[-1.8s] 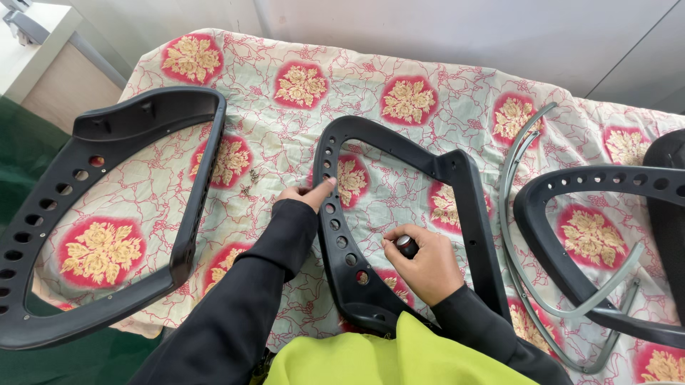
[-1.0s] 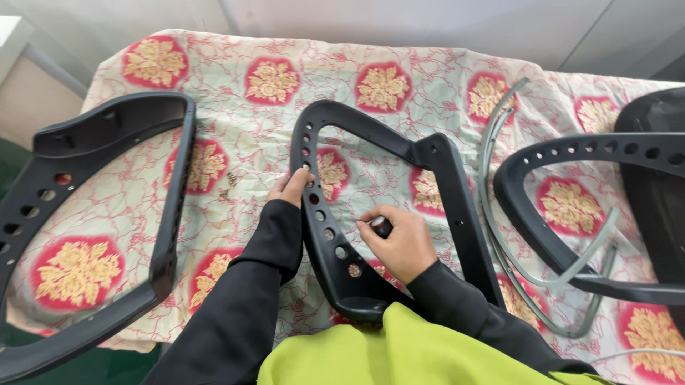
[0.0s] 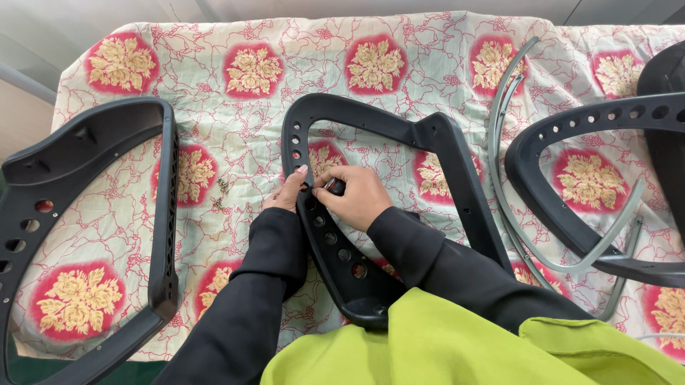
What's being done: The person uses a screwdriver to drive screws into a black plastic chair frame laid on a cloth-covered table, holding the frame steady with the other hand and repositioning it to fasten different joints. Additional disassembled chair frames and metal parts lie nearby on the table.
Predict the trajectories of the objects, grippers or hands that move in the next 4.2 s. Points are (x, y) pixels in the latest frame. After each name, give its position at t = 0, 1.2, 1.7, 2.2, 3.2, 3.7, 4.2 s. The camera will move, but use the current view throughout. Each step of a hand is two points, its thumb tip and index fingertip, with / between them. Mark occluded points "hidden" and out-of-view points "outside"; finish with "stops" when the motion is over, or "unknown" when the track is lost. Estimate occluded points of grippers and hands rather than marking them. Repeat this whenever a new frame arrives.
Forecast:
black and red screwdriver: (337, 188) (368, 222) (370, 221) (374, 226) (386, 164) (376, 163) (371, 163)
left hand: (299, 170)/(307, 185) (302, 175)/(305, 182) (303, 177)/(307, 183) (304, 177)/(308, 183) (310, 181)/(312, 181) stops
right hand: (316, 193)/(317, 185) (318, 184)/(325, 191) (319, 188)/(327, 190) (328, 181)/(335, 182) (418, 140)/(438, 106) (391, 147)/(430, 94) (383, 148)/(412, 102)

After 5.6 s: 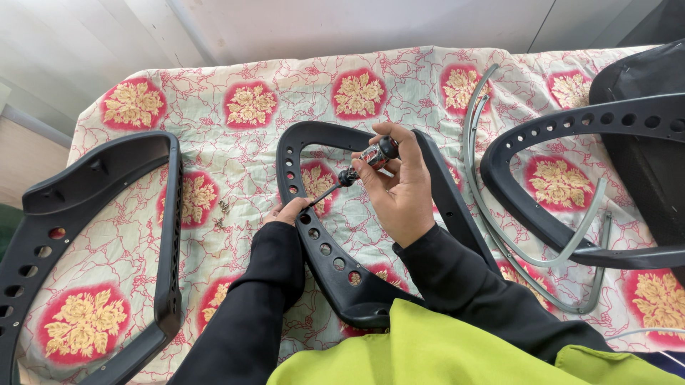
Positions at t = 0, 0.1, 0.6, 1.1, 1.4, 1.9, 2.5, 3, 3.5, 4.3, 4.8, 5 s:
black and red screwdriver: (350, 175) (350, 175) (341, 177) (332, 183) (327, 188) (328, 189) (316, 190) (311, 187) (307, 188) (313, 179) (305, 180) (305, 180)
left hand: (303, 199)/(306, 201) (303, 200)/(306, 201) (301, 198)/(304, 201) (303, 198)/(305, 201) (303, 198)/(305, 202) (303, 197)/(304, 200) (302, 197)/(302, 200) (297, 183)/(297, 207) stops
right hand: (358, 167)/(375, 128) (359, 165)/(376, 128) (345, 172)/(359, 134) (329, 177)/(338, 132) (343, 183)/(342, 131) (342, 186)/(341, 135) (332, 180)/(328, 130) (335, 163)/(324, 123) (325, 172)/(311, 130) (325, 161)/(315, 115) (318, 164)/(305, 136) (307, 165)/(300, 128)

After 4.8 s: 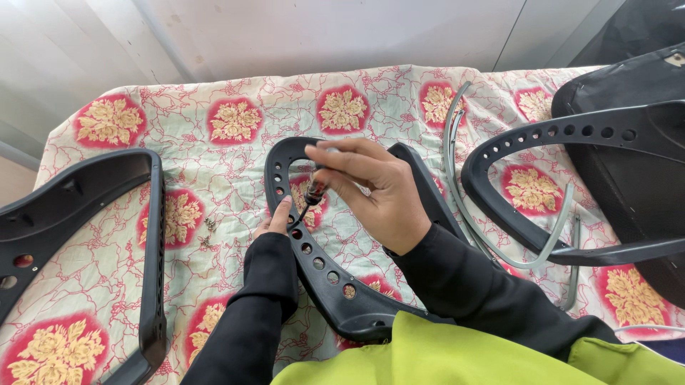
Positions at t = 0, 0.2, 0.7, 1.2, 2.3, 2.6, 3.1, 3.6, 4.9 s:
right hand: (326, 179)/(314, 152) (315, 181)/(308, 145) (307, 183)/(301, 142) (327, 163)/(319, 137) (329, 157)/(317, 120) (322, 166)/(315, 127) (316, 172)/(310, 134) (316, 180)/(306, 141) (312, 169)/(306, 130)

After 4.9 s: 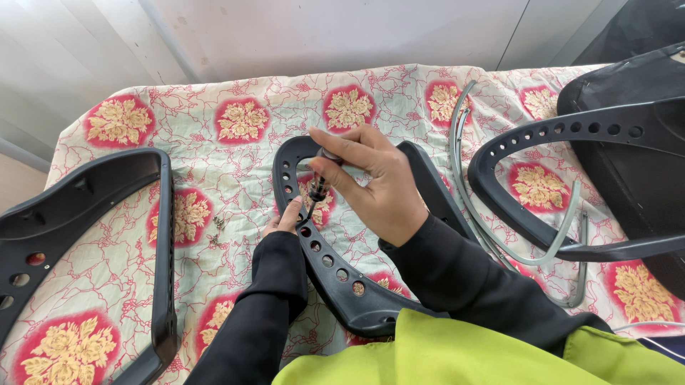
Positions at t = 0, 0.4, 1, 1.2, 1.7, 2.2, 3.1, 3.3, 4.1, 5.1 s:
right hand: (319, 169)/(313, 130) (325, 164)/(318, 128) (311, 180)/(294, 154) (318, 172)/(307, 142) (325, 169)/(316, 136) (327, 180)/(312, 142) (317, 184)/(304, 146) (325, 174)/(327, 132) (337, 169)/(333, 121) (315, 189)/(297, 155)

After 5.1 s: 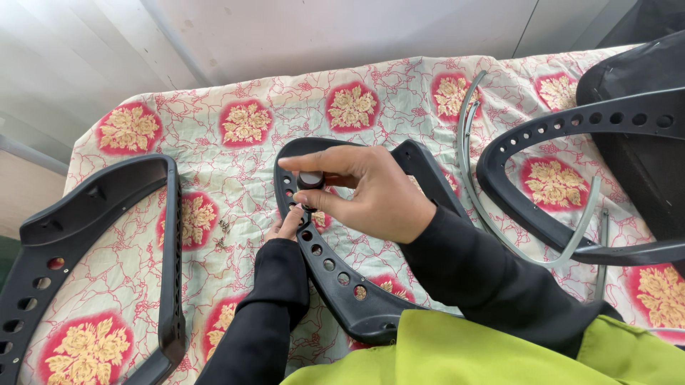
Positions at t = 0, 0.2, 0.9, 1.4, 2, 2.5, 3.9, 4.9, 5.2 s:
black and red screwdriver: (309, 199) (325, 199) (298, 196) (306, 198) (320, 181) (298, 195) (299, 207) (300, 202) (302, 197)
right hand: (303, 194)/(284, 160) (309, 171)/(294, 151) (258, 205)/(266, 226) (274, 149)/(295, 185) (332, 118)/(316, 109) (252, 170)/(282, 178) (294, 222)/(275, 202) (308, 202)/(281, 172) (300, 186)/(289, 148)

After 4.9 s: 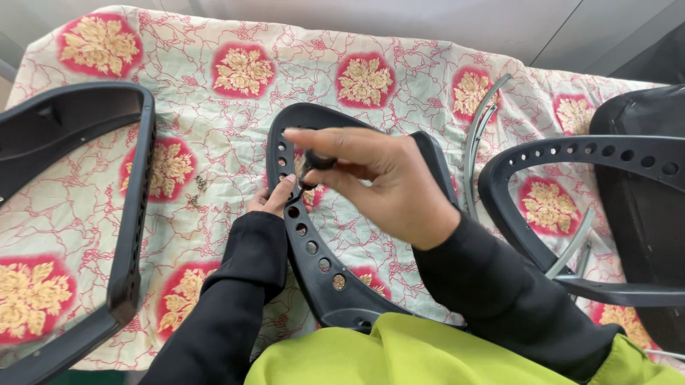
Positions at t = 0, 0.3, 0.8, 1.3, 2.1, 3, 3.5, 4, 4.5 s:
black and red screwdriver: (309, 178) (313, 172) (362, 187) (401, 225) (380, 239) (373, 244) (374, 241) (376, 239) (378, 237)
right hand: (317, 179)/(296, 139) (312, 159)/(311, 112) (379, 178)/(415, 146) (400, 183)/(409, 164) (357, 224)/(373, 208) (356, 260)/(367, 215) (361, 254)/(364, 220) (361, 251)/(366, 218) (362, 247)/(370, 219)

